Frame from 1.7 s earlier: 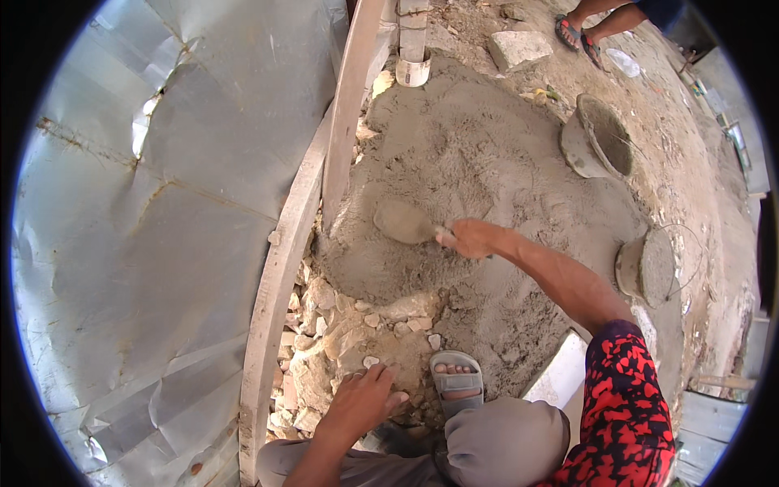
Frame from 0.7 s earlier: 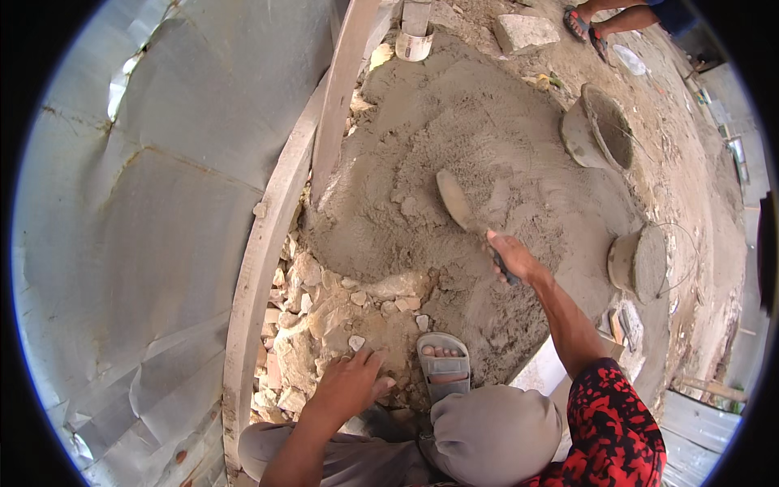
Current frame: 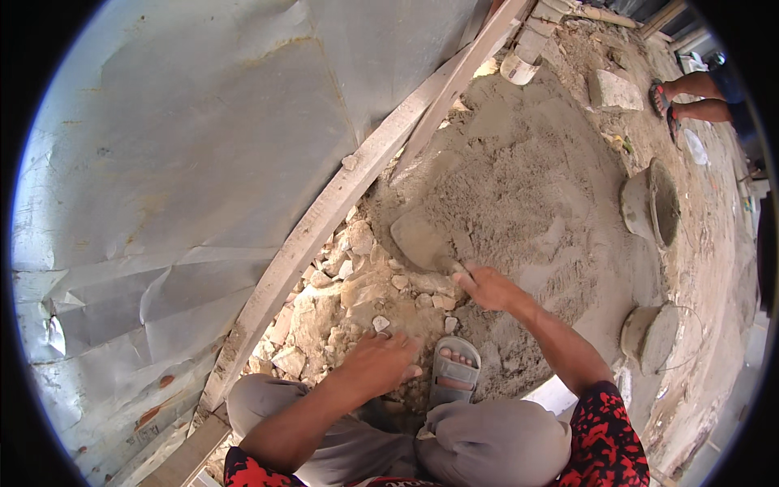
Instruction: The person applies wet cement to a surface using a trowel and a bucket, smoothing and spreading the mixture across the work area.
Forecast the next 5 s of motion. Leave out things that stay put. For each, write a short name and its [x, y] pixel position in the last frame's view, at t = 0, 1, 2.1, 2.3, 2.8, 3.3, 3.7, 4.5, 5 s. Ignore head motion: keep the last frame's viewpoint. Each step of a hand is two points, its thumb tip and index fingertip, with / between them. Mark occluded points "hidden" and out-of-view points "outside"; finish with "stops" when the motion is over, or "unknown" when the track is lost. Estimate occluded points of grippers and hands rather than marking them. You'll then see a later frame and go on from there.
cement trowel: [428, 247] [490, 237] [697, 310] [725, 331] [728, 355] [697, 297] [691, 335] outside [498, 287]
cement bucket with wire handle: [650, 337] [650, 337] [650, 337] [650, 337] [650, 337] [650, 337] [650, 337] [507, 478] [419, 348]
left hand: [415, 370]/[413, 341] [408, 384]/[408, 351] [391, 359]/[395, 328] [402, 348]/[402, 322] [398, 483]/[390, 466] outside outside [434, 462]/[458, 447] [368, 394]/[388, 383]
right hand: [457, 273]/[466, 272] [498, 281]/[512, 279] [669, 336]/[672, 344] [698, 350]/[702, 354] [706, 396]/[712, 389] [688, 334]/[690, 326] [687, 348]/[684, 343] unknown

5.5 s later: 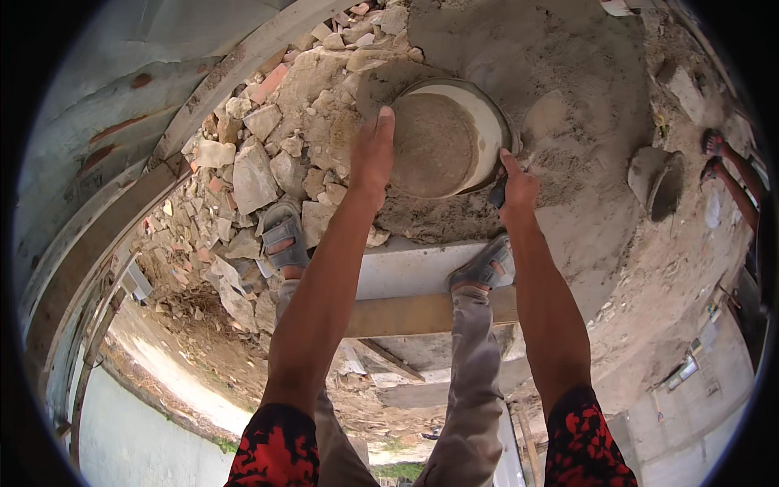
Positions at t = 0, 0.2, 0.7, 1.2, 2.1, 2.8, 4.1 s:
cement trowel: [539, 125] [539, 122] [539, 113] [678, 261] [461, 118] [408, 227] [357, 228]
cement bucket with wire handle: [444, 139] [526, 128] [440, 90] [559, 246] [612, 264] stops
left hand: [388, 107]/[389, 118] [520, 118]/[453, 60] [392, 38]/[392, 56] [457, 244]/[457, 249] [408, 346]/[407, 338] [418, 349]/[419, 340] [432, 355]/[433, 342]
right hand: [512, 151]/[517, 158] [556, 171]/[547, 164] [502, 121]/[511, 137] [635, 300]/[639, 296] [473, 158]/[487, 164] [431, 254]/[449, 245] [382, 242]/[396, 233]

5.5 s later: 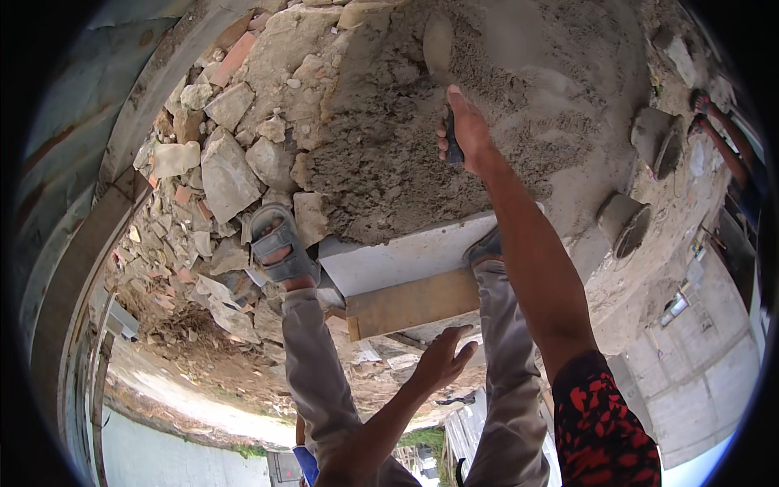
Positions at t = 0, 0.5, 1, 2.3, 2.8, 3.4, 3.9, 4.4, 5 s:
cement trowel: [441, 58] [377, 87] [427, 31] [542, 207] [538, 215] [548, 216] [547, 207] [516, 132] [360, 33]
crumpled brown bag scrap: hidden hidden hidden hidden hidden [342, 29] [323, 14] [188, 135] [184, 132]
left hand: [476, 347]/[469, 328] [472, 340]/[464, 322] [470, 338]/[462, 320] [323, 21]/[323, 14] [336, 30]/[331, 23] [336, 22]/[333, 9] [273, 16]/[262, 12] [179, 228]/[162, 203] [435, 349]/[427, 336]
right hand: [455, 91]/[440, 111] [424, 103]/[436, 87] [446, 62]/[459, 75] [536, 255]/[534, 264] [531, 270]/[528, 278] [540, 271]/[534, 280] [540, 266]/[536, 273] [520, 188]/[519, 185] [394, 56]/[407, 55]

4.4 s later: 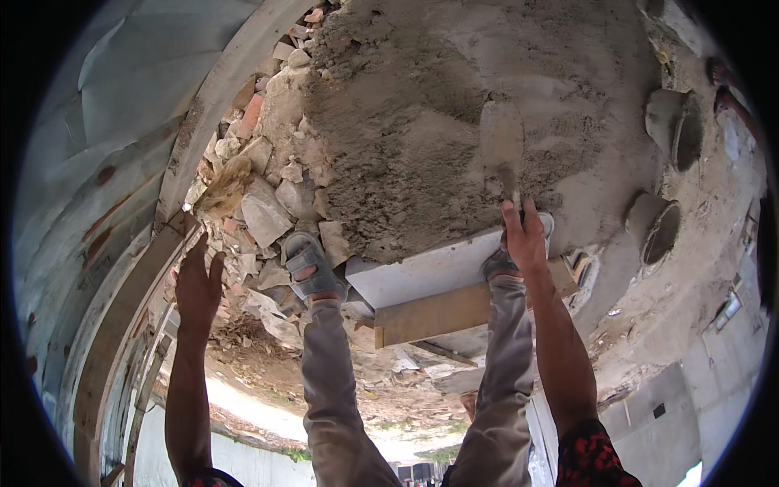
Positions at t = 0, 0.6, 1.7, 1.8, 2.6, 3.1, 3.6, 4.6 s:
cement trowel: [503, 149] [344, 83] [473, 132] [436, 121] [357, 54] [411, 186] [453, 186] [455, 236]
left hand: [221, 257]/[208, 239] [436, 357]/[434, 345] [443, 347]/[442, 331] [446, 348]/[444, 331] unknown
right hand: [508, 205]/[515, 200] [374, 100]/[392, 93] [463, 166]/[455, 171] [423, 152]/[418, 155] [387, 72]/[402, 50] [439, 207]/[460, 199] [470, 214]/[487, 210] [469, 284]/[479, 273]

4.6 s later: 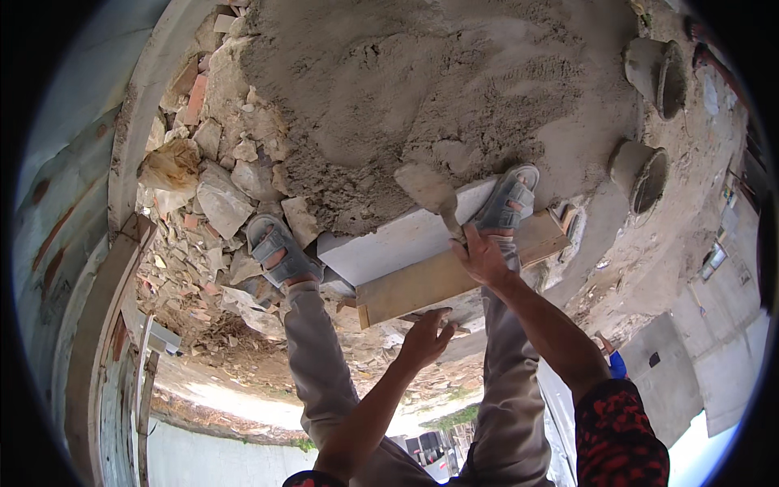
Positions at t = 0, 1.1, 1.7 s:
cement trowel: [432, 195] [445, 197] [498, 171]
right hand: [453, 246]/[464, 233] [476, 224]/[482, 216] [529, 192]/[541, 182]

